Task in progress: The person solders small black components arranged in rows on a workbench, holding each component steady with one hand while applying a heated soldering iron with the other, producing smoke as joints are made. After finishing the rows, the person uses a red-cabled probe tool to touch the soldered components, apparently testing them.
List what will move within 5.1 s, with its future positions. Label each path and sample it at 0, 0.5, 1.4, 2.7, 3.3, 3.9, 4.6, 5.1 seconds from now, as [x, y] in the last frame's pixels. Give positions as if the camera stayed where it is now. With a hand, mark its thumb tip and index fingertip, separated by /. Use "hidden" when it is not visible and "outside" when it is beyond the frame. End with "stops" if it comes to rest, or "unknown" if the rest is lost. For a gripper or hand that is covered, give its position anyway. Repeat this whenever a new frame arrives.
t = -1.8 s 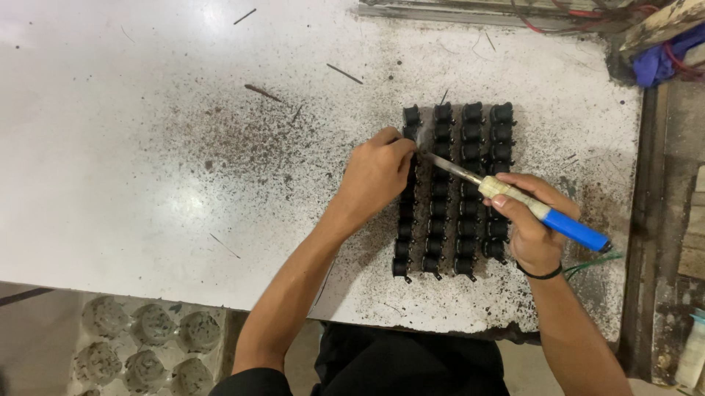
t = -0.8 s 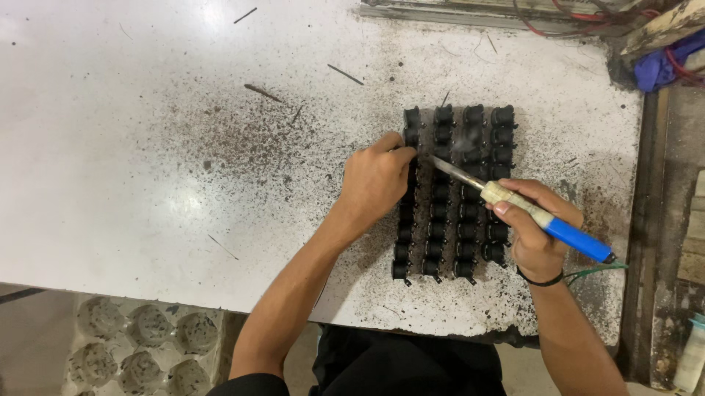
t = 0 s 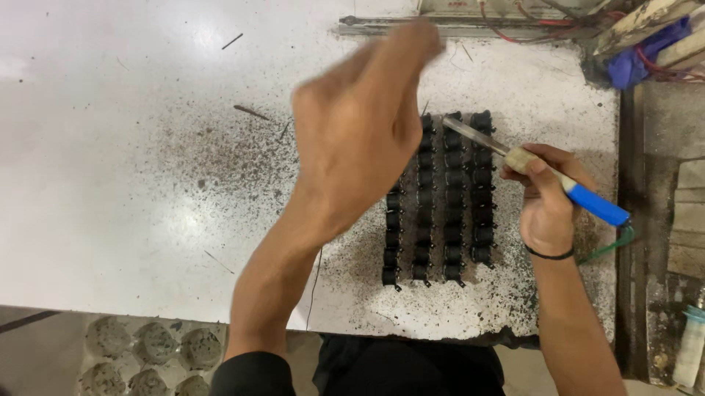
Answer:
soldering iron with blue and cream handle: [536, 169] [524, 172] [525, 172] [528, 189] [532, 190] [545, 187] [529, 212] [534, 213]
thin solder wire: [316, 275] [328, 283] [332, 279] [329, 287] [334, 288] [333, 284] [337, 289] [339, 293]
left hand: [401, 94]/[419, 84] [416, 129]/[424, 123] [420, 125]/[425, 124] [421, 143]/[426, 142] [420, 148]/[426, 143] [424, 139]/[421, 135] [420, 166]/[429, 159] [421, 169]/[425, 165]
right hand: [535, 165]/[534, 151] [517, 166]/[517, 151] [522, 167]/[519, 152] [521, 185]/[517, 170] [527, 185]/[523, 172] [542, 187]/[539, 170] [527, 209]/[522, 195] [533, 211]/[529, 196]

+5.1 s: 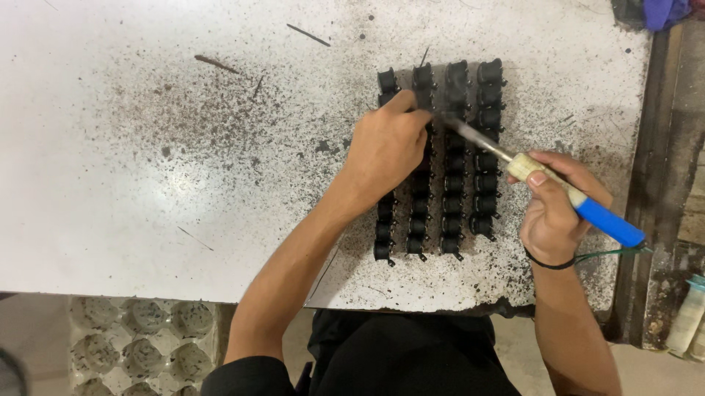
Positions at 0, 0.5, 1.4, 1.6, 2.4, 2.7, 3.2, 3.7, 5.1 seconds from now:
soldering iron with blue and cream handle: [541, 178] [535, 179] [530, 186] [531, 183] [534, 211] [531, 209] [535, 208] [535, 207] [532, 234]
left hand: [417, 128]/[421, 124] [420, 119]/[423, 114] [412, 127]/[421, 116] [414, 127]/[424, 116] [411, 146]/[419, 134] [419, 150]/[425, 142] [418, 147]/[424, 139] [420, 152]/[422, 146] [411, 164]/[421, 155]
right hand: [540, 175]/[537, 158] [535, 175]/[531, 160] [519, 183]/[522, 162] [522, 181]/[525, 161] [532, 205]/[533, 192] [528, 206]/[529, 191] [535, 204]/[532, 189] [536, 205]/[532, 191] [534, 232]/[537, 214]

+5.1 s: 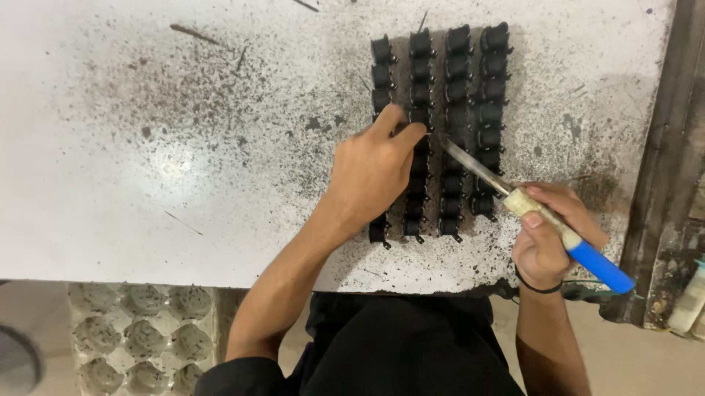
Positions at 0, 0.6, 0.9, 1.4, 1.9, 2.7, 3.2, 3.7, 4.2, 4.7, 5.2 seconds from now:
soldering iron with blue and cream handle: [534, 213] [534, 211] [534, 212] [537, 206] [543, 232] [534, 234] [530, 242] [535, 240] [551, 240] [519, 262] [519, 266]
left hand: [407, 141]/[418, 130] [414, 154]/[420, 146] [416, 150]/[421, 145] [409, 148]/[420, 138] [405, 163]/[412, 151] [412, 175]/[423, 162] [412, 177]/[421, 164] [410, 171]/[423, 160] [415, 169]/[418, 157] [412, 194]/[421, 182] [410, 196]/[422, 182]
right hand: [537, 212]/[540, 192] [534, 212]/[531, 194] [540, 212]/[540, 194] [538, 210]/[535, 192] [551, 230]/[549, 211] [540, 238]/[536, 220] [533, 242]/[533, 223] [533, 240]/[534, 222] [555, 243]/[556, 220] [523, 264]/[524, 242] [521, 264]/[522, 241]

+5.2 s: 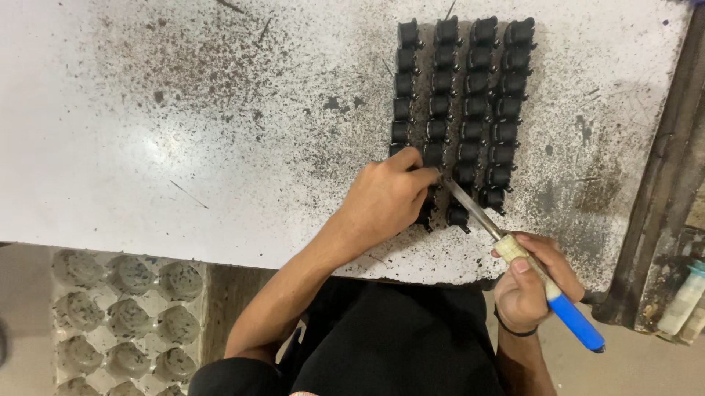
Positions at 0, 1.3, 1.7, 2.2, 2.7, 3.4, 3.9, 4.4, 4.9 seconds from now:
soldering iron with blue and cream handle: [522, 262] [531, 282] [523, 279] [528, 283] [522, 283] [520, 300] [519, 294] [511, 311] [524, 305]
left hand: [422, 185]/[435, 172] [416, 204]/[426, 192] [419, 204]/[427, 195] [421, 208]/[430, 196] [416, 201]/[427, 193] [408, 228]/[421, 213] [416, 229]/[425, 214] [412, 225]/[425, 212] [404, 227]/[420, 214]
right hand: [525, 261]/[527, 239] [538, 282]/[538, 258] [526, 280]/[525, 256] [520, 283]/[525, 262] [519, 282]/[524, 260] [519, 302]/[520, 278] [522, 296]/[518, 274] [505, 306]/[510, 284] [516, 303]/[519, 279]

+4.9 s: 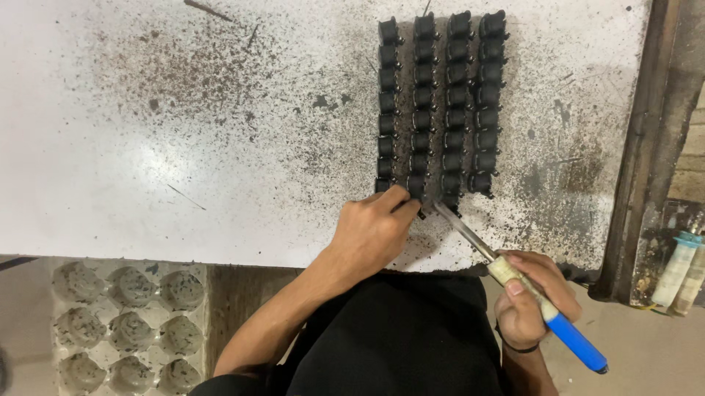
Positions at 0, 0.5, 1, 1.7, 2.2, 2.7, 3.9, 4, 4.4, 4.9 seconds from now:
soldering iron with blue and cream handle: [519, 285] [535, 282] [548, 269] [531, 283] [529, 279] [526, 289] [533, 284] [533, 285] [533, 286] [529, 294]
left hand: [398, 218]/[413, 204] [400, 216]/[410, 203] [377, 190]/[390, 177] [420, 222]/[438, 207] [432, 222]/[443, 208] [435, 224]/[445, 208] [429, 218]/[441, 203] stops
right hand: [511, 284]/[513, 260] [550, 285]/[539, 257] [567, 270]/[545, 256] [532, 272]/[520, 263] [526, 267]/[513, 260] [521, 278]/[512, 266] [530, 272]/[518, 263] [532, 274]/[520, 263] [527, 274]/[518, 262] [518, 279]/[515, 266]

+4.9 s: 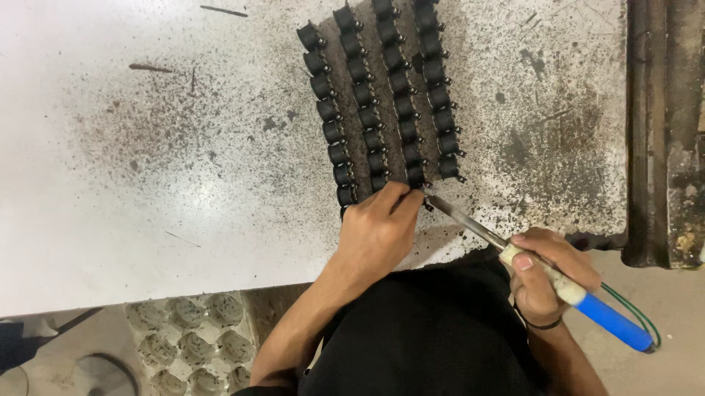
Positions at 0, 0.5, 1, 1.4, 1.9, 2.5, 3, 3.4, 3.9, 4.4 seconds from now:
soldering iron with blue and cream handle: [538, 272] [557, 249] [533, 248] [540, 242] [541, 247] [551, 237] [541, 217] [541, 211] [551, 209] [548, 208]
left hand: [410, 206]/[418, 192] [403, 217]/[410, 201] [402, 191]/[414, 171] [409, 193]/[419, 174] [410, 187]/[418, 172] [409, 188]/[418, 170] [393, 161]/[411, 132] [407, 164]/[416, 150] [414, 165]/[416, 153] [410, 158]/[417, 145]
right hand: [521, 257]/[520, 241] [555, 242]/[549, 223] [524, 237]/[528, 221] [535, 231]/[526, 221] [537, 234]/[529, 221] [550, 228]/[542, 215] [537, 204]/[539, 188] [538, 199]/[533, 185] stops

